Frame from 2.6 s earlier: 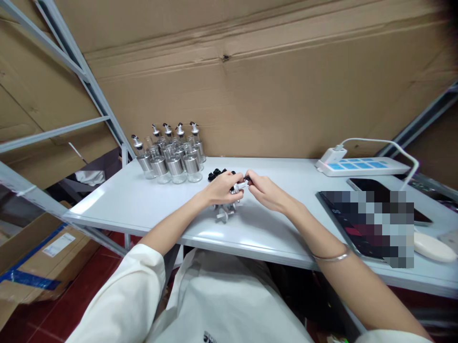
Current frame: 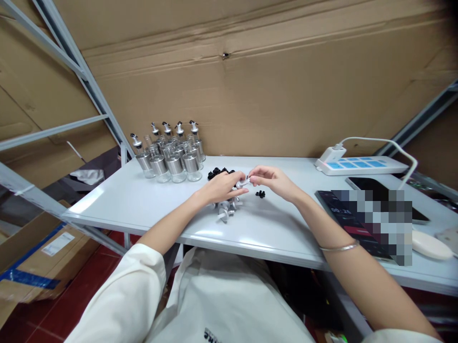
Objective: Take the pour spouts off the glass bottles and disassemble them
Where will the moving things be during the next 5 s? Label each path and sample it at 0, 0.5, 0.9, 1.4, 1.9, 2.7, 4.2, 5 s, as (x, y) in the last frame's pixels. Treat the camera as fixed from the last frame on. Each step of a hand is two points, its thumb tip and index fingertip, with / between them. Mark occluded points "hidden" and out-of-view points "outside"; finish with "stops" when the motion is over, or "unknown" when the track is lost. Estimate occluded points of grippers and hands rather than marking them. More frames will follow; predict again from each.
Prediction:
small black spout cap: (248, 176) (249, 178) (251, 176) (252, 176) (258, 177) (264, 193) hidden hidden
left hand: (248, 191)/(243, 182) (245, 186)/(245, 183) (243, 184)/(244, 180) (243, 184)/(244, 180) (243, 183)/(243, 180) (243, 185)/(244, 182) (243, 185)/(245, 176) (240, 172)/(234, 181)
right hand: (248, 179)/(249, 180) (248, 175)/(258, 186) (251, 170)/(258, 185) (253, 177)/(253, 176) (260, 179)/(260, 181) (271, 199)/(262, 194) (248, 173)/(259, 186) (243, 176)/(248, 187)

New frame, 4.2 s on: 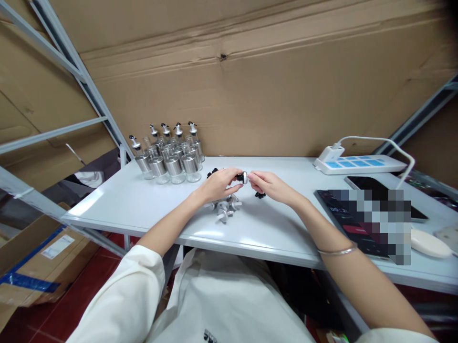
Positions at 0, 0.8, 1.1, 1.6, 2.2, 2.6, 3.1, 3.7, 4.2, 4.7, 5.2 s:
silver pour spout: (245, 177) (241, 177) (236, 173) (238, 173) (241, 182) (236, 173) (245, 170) (245, 167) (239, 192) stops
black spout stopper: (239, 177) (235, 175) (232, 173) (233, 173) (235, 180) (230, 174) (221, 164) hidden hidden hidden (214, 186)
left hand: (242, 185)/(243, 176) (238, 172)/(232, 182) (234, 165)/(229, 177) (235, 165)/(232, 182) (231, 171)/(228, 181) (228, 161)/(227, 176) (221, 154)/(218, 171) (216, 171)/(225, 170) (219, 174)/(225, 173) (219, 171)/(224, 168) (200, 157)/(203, 151)
right hand: (246, 174)/(257, 187) (241, 176)/(246, 188) (239, 176)/(239, 183) (242, 174)/(243, 180) (240, 178)/(242, 190) (237, 176)/(240, 186) (248, 170)/(243, 169) (252, 170)/(250, 168) (245, 194)/(245, 197) (246, 197)/(241, 202) (250, 193)/(244, 197)

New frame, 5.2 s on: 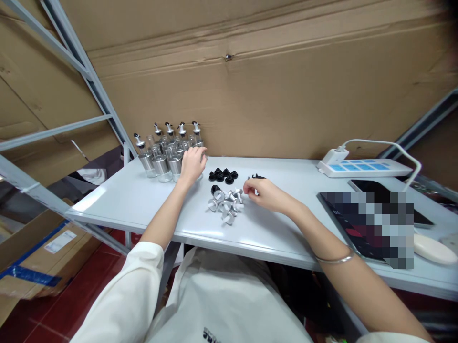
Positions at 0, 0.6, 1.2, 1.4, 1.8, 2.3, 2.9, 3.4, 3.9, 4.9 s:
glass bottle with steel sleeve: (147, 163) (147, 163) (146, 162) (146, 162) (149, 171) (190, 226) (247, 247) (251, 237) (259, 218) (264, 223)
silver pour spout with black stopper: (140, 143) (139, 142) (138, 142) (137, 142) (135, 151) (176, 195) (249, 211) (262, 209) (269, 187) (282, 196)
black spout lever: hidden hidden (135, 135) (135, 135) (131, 144) (173, 185) (250, 198) (269, 199) (272, 183) (287, 179)
small black spout cap: hidden hidden hidden hidden hidden (163, 182) (213, 189) (256, 194) (263, 181) hidden
left hand: (203, 156)/(206, 151) (158, 142)/(145, 134) (145, 148)/(135, 142) (143, 145)/(130, 139) (143, 155)/(137, 147) (186, 202)/(182, 190) (265, 235)/(238, 204) (271, 241)/(252, 210) (276, 234)/(261, 215) (284, 241)/(271, 209)
right hand: (253, 193)/(246, 197) (253, 191)/(247, 194) (253, 189)/(246, 193) (253, 189)/(245, 192) (253, 184)/(243, 181) (254, 183)/(244, 178) (230, 212)/(229, 197) (237, 210)/(249, 213) (247, 186)/(261, 207) (297, 176)/(272, 203)

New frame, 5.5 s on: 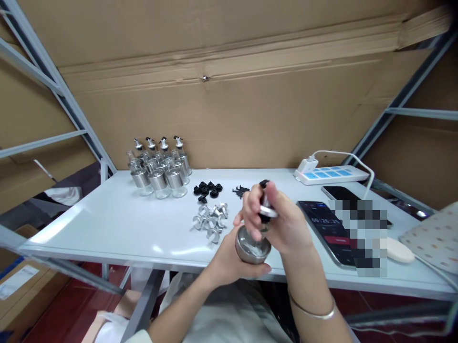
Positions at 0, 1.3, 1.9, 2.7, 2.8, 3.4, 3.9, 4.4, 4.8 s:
glass bottle with steel sleeve: (252, 246) (115, 179) (120, 179) (126, 179) stops
silver pour spout with black stopper: (266, 209) (284, 228) (239, 190) (227, 211) (229, 214) (230, 228) (229, 227) (228, 219) (227, 221)
black spout lever: (265, 184) hidden (242, 178) (231, 193) (236, 201) (235, 219) hidden hidden hidden
left hand: (273, 272)/(259, 236) (124, 175)/(110, 175) (120, 149)/(113, 145) (235, 221)/(229, 207) (235, 229)/(229, 214) (239, 235)/(228, 230) (237, 234)/(235, 221) (238, 232)/(230, 218) (237, 225)/(231, 218)
right hand: (265, 180)/(254, 212) (288, 215)/(284, 220) (230, 181)/(234, 190) (226, 197)/(226, 192) (226, 207)/(225, 198) (223, 231)/(240, 217) (233, 216)/(236, 216) (227, 209)/(238, 211) (227, 204)/(236, 215)

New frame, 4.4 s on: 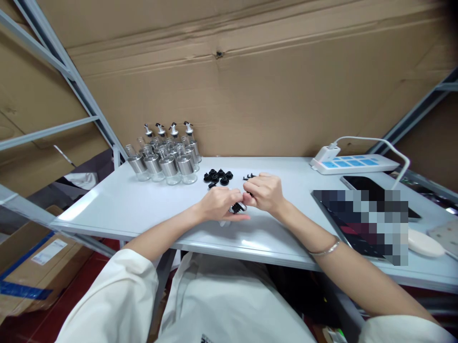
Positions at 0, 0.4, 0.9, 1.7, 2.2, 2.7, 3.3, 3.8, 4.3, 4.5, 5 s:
silver pour spout with black stopper: (240, 205) (240, 207) (229, 193) (231, 192) (232, 192) (235, 191) (234, 187) (234, 186) (231, 180) (226, 180) (208, 174)
black spout lever: hidden hidden (273, 164) (258, 181) (257, 183) hidden hidden hidden hidden hidden hidden
small black spout cap: hidden hidden (234, 181) (235, 182) (236, 183) (244, 180) (243, 183) (243, 187) (250, 179) (253, 177) (258, 171)
left hand: (250, 217)/(242, 203) (250, 211)/(243, 204) (237, 199)/(222, 196) (236, 198)/(230, 190) (238, 199)/(231, 190) (241, 198)/(234, 187) (241, 195)/(233, 182) (231, 186)/(234, 185) (232, 182)/(234, 181) (228, 180)/(227, 177) (205, 174)/(213, 175)
right hand: (240, 194)/(250, 197) (240, 190)/(248, 201) (261, 160)/(258, 167) (263, 183)/(259, 186) (266, 187)/(259, 186) (247, 175)/(244, 181) (242, 176)/(247, 191) (242, 177)/(255, 195) (245, 184)/(236, 176) (248, 185)/(237, 176) (261, 172)/(257, 173)

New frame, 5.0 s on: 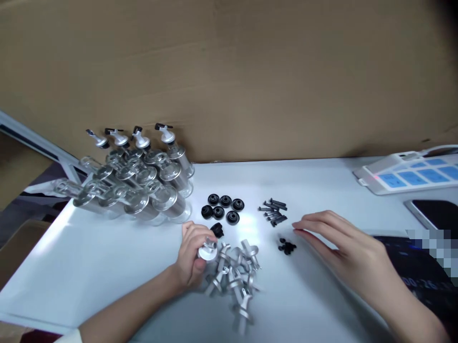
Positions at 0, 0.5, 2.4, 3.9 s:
silver pour spout with black stopper: (208, 251) (218, 251) (241, 222) (252, 246)
small black spout cap: (294, 229) (286, 241) hidden hidden
left hand: (202, 265)/(215, 244) (216, 260)/(224, 242) (249, 230)/(244, 220) (247, 251)/(258, 234)
right hand: (301, 233)/(292, 232) (298, 240)/(283, 245) (413, 188)/(436, 207) (265, 252)/(253, 240)

